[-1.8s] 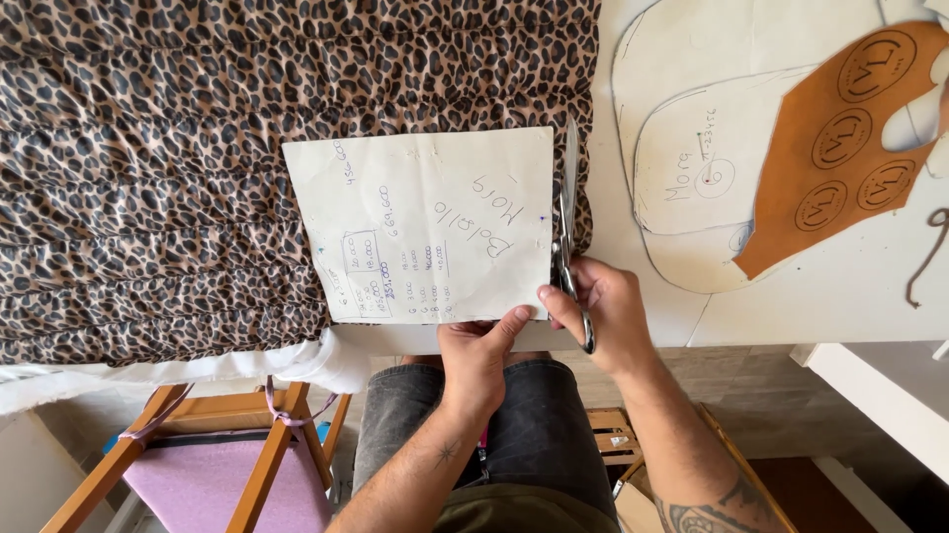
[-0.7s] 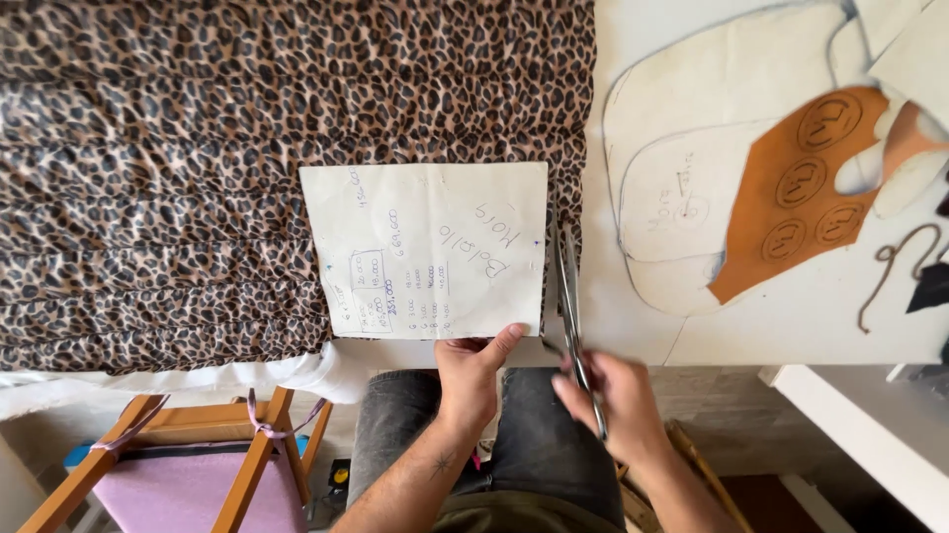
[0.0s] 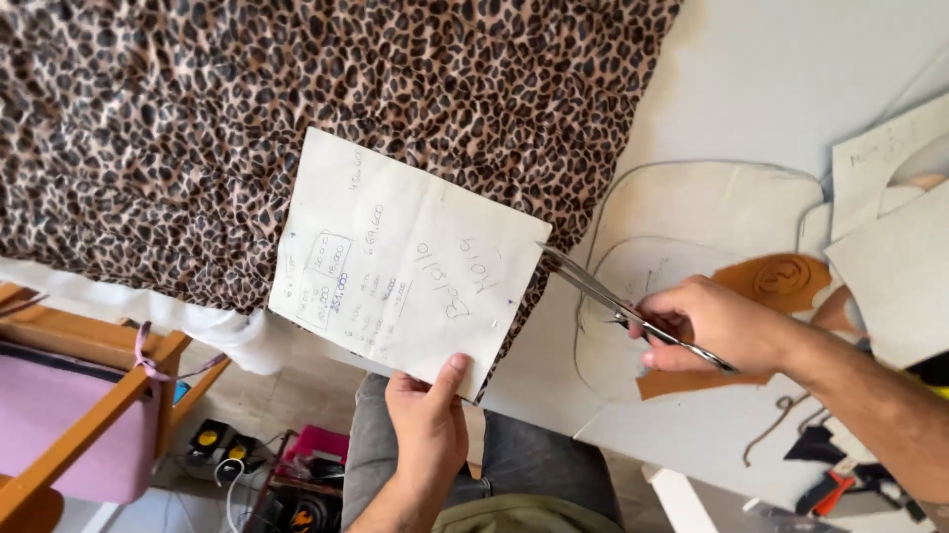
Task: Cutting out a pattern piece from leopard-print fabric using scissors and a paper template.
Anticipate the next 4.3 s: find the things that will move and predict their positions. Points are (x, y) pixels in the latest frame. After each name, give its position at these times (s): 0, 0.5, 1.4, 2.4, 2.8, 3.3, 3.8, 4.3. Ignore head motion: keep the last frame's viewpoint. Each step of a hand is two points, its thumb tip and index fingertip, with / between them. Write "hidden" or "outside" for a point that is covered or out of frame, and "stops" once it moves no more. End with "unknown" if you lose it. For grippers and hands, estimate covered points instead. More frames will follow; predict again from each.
metal scissors: (630, 312) (609, 239) (617, 244) (571, 220) (520, 197) (522, 192) (475, 173) (445, 164)
rectangular paper template with pinned fabric piece: (408, 264) (402, 255) (387, 252) (372, 252) (366, 254) (361, 252) (348, 253) (344, 255)
leopard-print quilted fabric: (274, 133) (267, 150) (264, 160) (248, 147) (230, 136) (219, 125) (185, 122) (177, 123)
left hand: (462, 357)/(448, 351) (467, 344)/(453, 327) (467, 342)/(452, 324) (467, 340)/(458, 321) (467, 341)/(463, 325) (464, 341)/(460, 319) stops
right hand: (640, 361)/(644, 350) (629, 289)/(641, 269) (637, 288)/(649, 271) (592, 267)/(585, 230) (539, 246)/(545, 219) (539, 241)/(535, 213) (492, 221)/(511, 201) (460, 211)/(484, 190)

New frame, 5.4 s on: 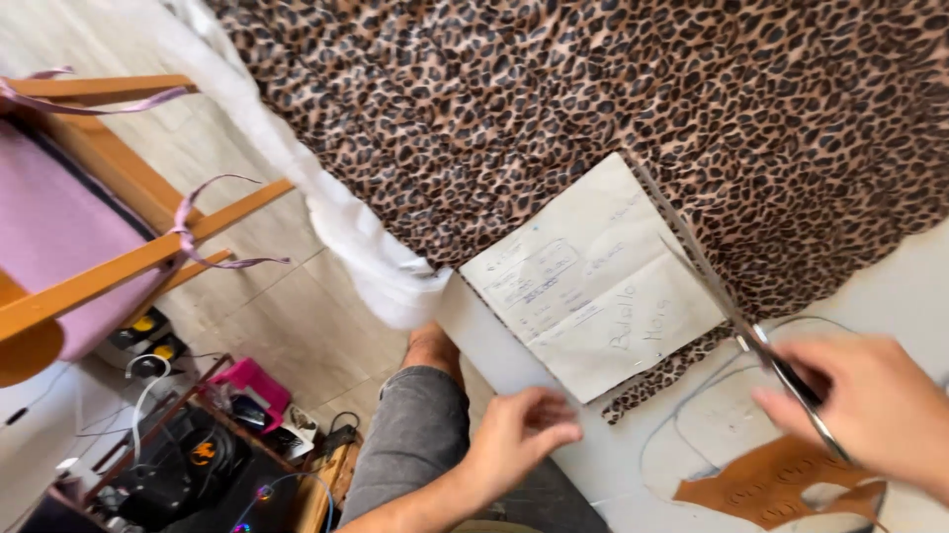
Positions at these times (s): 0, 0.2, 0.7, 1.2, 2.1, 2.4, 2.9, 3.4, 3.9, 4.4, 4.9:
metal scissors: (753, 341) (677, 452) (384, 386) (404, 319) (412, 309) (444, 290) (447, 286) (484, 266) (491, 267) (520, 242) (552, 226)
leopard-print quilted fabric: (534, 104) (534, 104) (534, 104) (521, 87) (520, 83) (526, 69) (526, 67) (527, 44) (523, 47) (520, 38) (526, 29)
left hand: (582, 434)/(568, 404) (463, 370)/(436, 338) (411, 308)/(423, 269) (414, 308)/(419, 285) (404, 297)/(418, 278) (382, 299)/(410, 275) (376, 298)/(407, 270) (358, 299)/(405, 269) (351, 291)/(396, 269) (343, 290)/(395, 262) (339, 290)/(393, 262)
right hand: (760, 400)/(767, 372) (684, 515)/(676, 485) (350, 410)/(357, 399) (360, 335)/(368, 350) (365, 322)/(368, 338) (397, 295)/(397, 318) (399, 298)/(397, 321) (429, 277)/(426, 283) (432, 275)/(437, 278) (465, 246)/(458, 263) (492, 239)/(487, 250)

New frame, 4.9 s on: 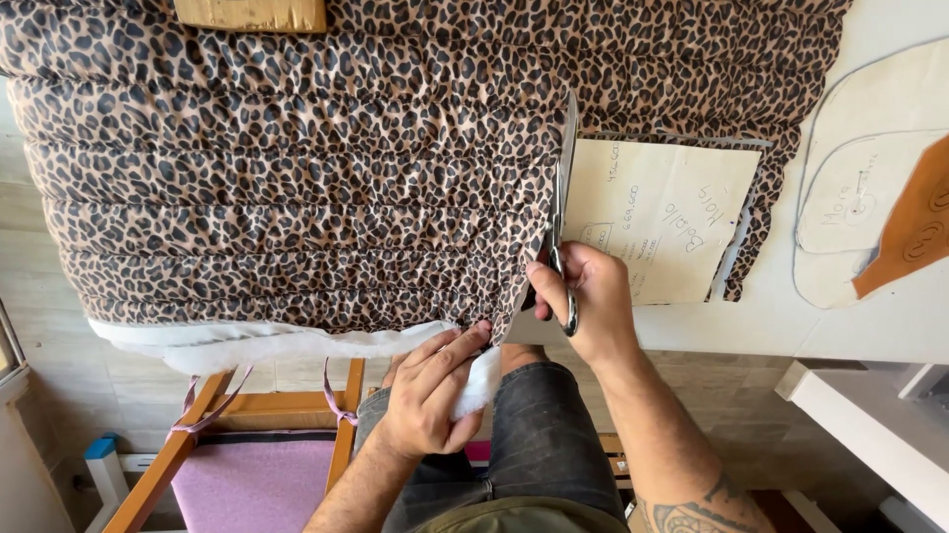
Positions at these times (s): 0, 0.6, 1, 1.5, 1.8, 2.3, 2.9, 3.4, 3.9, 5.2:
metal scissors: (559, 219) (560, 205) (670, 296) (774, 142) (744, 132) (656, 130) (775, 142) (826, 425) (818, 419) (948, 273)
rectangular paper template with pinned fabric piece: (655, 221) (655, 221) (655, 221) (652, 215) (653, 220) (653, 221) (653, 235) (622, 344) outside outside
leopard-print quilted fabric: (423, 148) (418, 155) (424, 78) stops
left hand: (472, 403)/(484, 349) (470, 399)/(484, 351) (559, 444)/(536, 400) (596, 305)/(549, 298) (610, 289)/(590, 278) (608, 289)/(588, 274) (619, 303)/(592, 284) (592, 415)/(518, 388) outside outside
right hand: (529, 268)/(532, 276) (526, 252)/(535, 265) (672, 347)/(666, 328) (812, 175)/(790, 137) (774, 160)/(762, 138) (691, 157)/(685, 135) (816, 178)/(811, 164) (832, 451)/(804, 447) (811, 442)/(796, 430) outside

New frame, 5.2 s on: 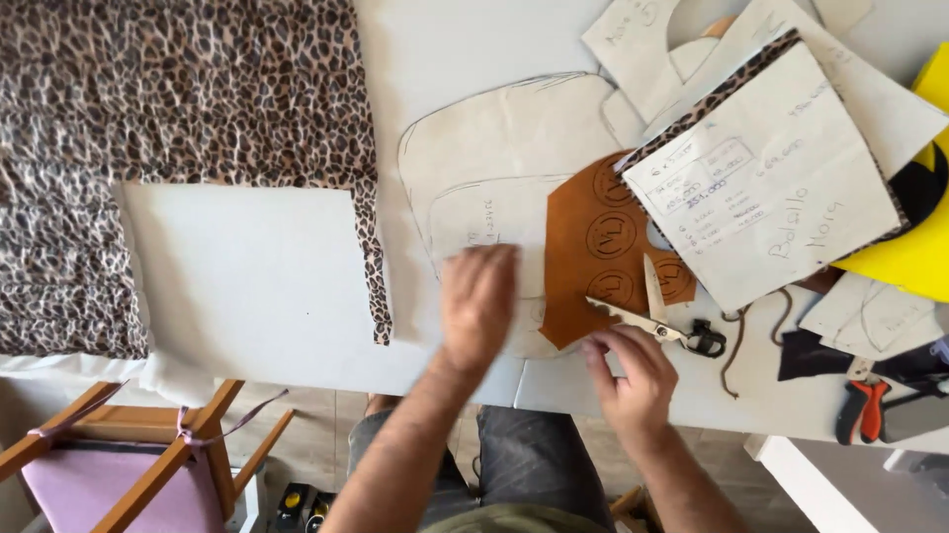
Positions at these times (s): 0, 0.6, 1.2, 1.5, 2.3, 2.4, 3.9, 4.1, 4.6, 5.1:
arch-shaped paper template marked Mora 6: (489, 234) (490, 233) (428, 253) (324, 401) (256, 82) (256, 78) (231, 77) (226, 84) (225, 95) (225, 95)
left hand: (511, 260)/(512, 247) (462, 270)/(440, 249) (371, 289)/(343, 263) (255, 421)/(266, 421) (46, 343)/(45, 334) (33, 342)/(48, 337) (242, 170)/(238, 170) (229, 168)/(227, 175) (198, 215)/(176, 217) (171, 210)/(178, 204)
right hand: (587, 339)/(591, 336) (499, 255)/(502, 258) (532, 295)/(537, 295) (504, 362)/(512, 336) (260, 100)/(269, 90) (259, 83)/(268, 71) (512, 268)/(516, 262) (515, 268)/(517, 264) (516, 279)/(516, 272) (504, 267)/(498, 268)

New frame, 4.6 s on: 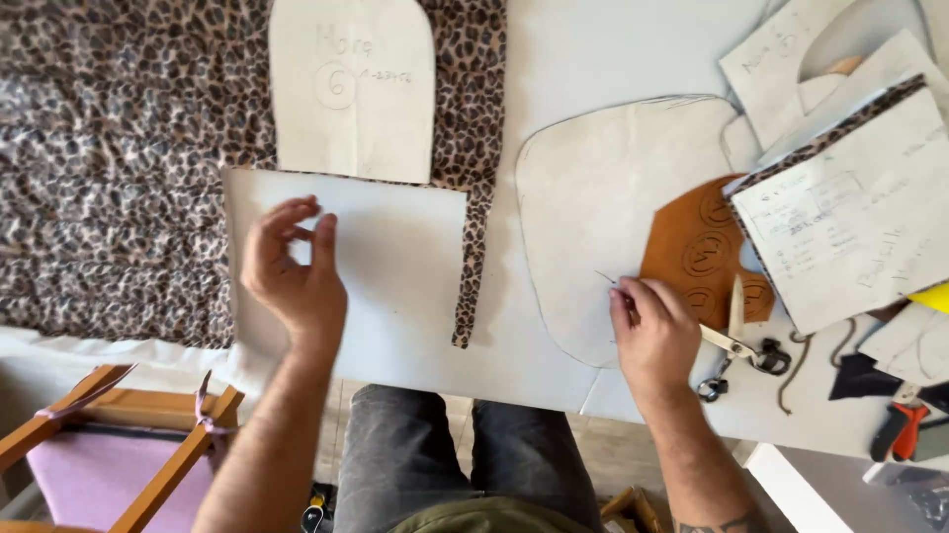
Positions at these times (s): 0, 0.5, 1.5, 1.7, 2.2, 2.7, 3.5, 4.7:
arch-shaped paper template marked Mora 6: (353, 89) (353, 89) (374, 80) (373, 81) (366, 76) (326, 69) (344, 65) (343, 66)
small sewing pin: (607, 277) (601, 270) (521, 265) (517, 253) (313, 39) (329, 23) (333, 18) (326, 21)
left hand: (328, 209)/(309, 211) (298, 202)/(295, 195) (360, 144)/(308, 105) (362, 146)/(311, 110) (356, 139)/(312, 106) (270, 168)/(246, 182) (311, 130)/(280, 147) (327, 134)/(289, 173)
right hand: (615, 288)/(619, 282) (611, 277)/(605, 278) (513, 256)/(512, 265) (512, 241)/(510, 251) (290, 10)/(303, 21) (295, 1)/(322, 16) outside/(321, 9) outside/(310, 4)

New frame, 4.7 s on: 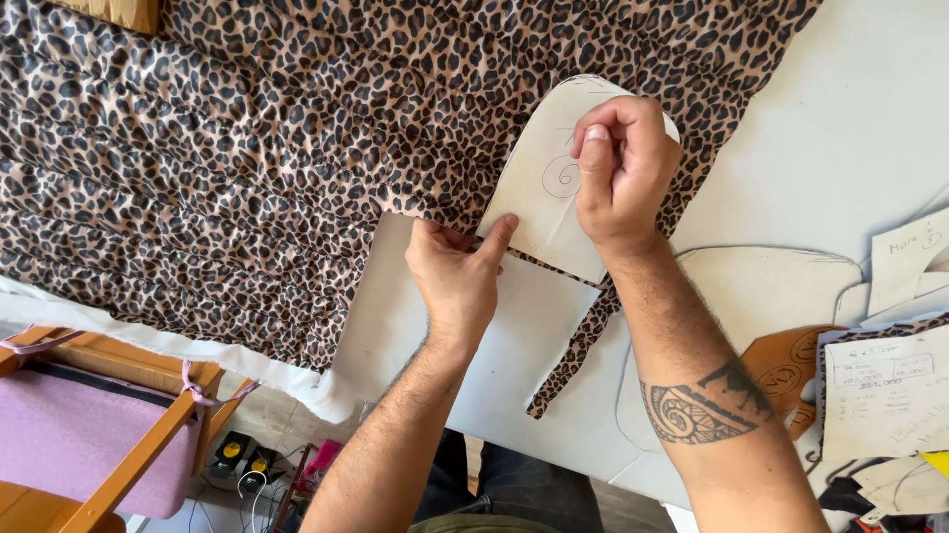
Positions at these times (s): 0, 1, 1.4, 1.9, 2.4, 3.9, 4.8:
arch-shaped paper template marked Mora 6: (575, 178) (579, 176) (581, 181) (579, 180) (582, 179) (582, 183) (596, 189)
leopard-print quilted fabric: (341, 148) (347, 151) (346, 153) (341, 150) (346, 149) (345, 151) (449, 134)
small sewing pin: (575, 132) (547, 142) (536, 141) (534, 134) (538, 127) (542, 145) (556, 154)
left hand: (511, 217)/(461, 242) (529, 214)/(502, 237) (517, 233)/(505, 219) (526, 216)/(518, 216) (530, 215)/(521, 196) (523, 210)/(506, 217) (503, 243)/(457, 223)
right hand: (600, 123)/(589, 130) (562, 135)/(559, 139) (549, 129)/(550, 133) (538, 120)/(537, 123) (546, 119)/(537, 115) (552, 148)/(545, 140) (620, 444)/(615, 437)

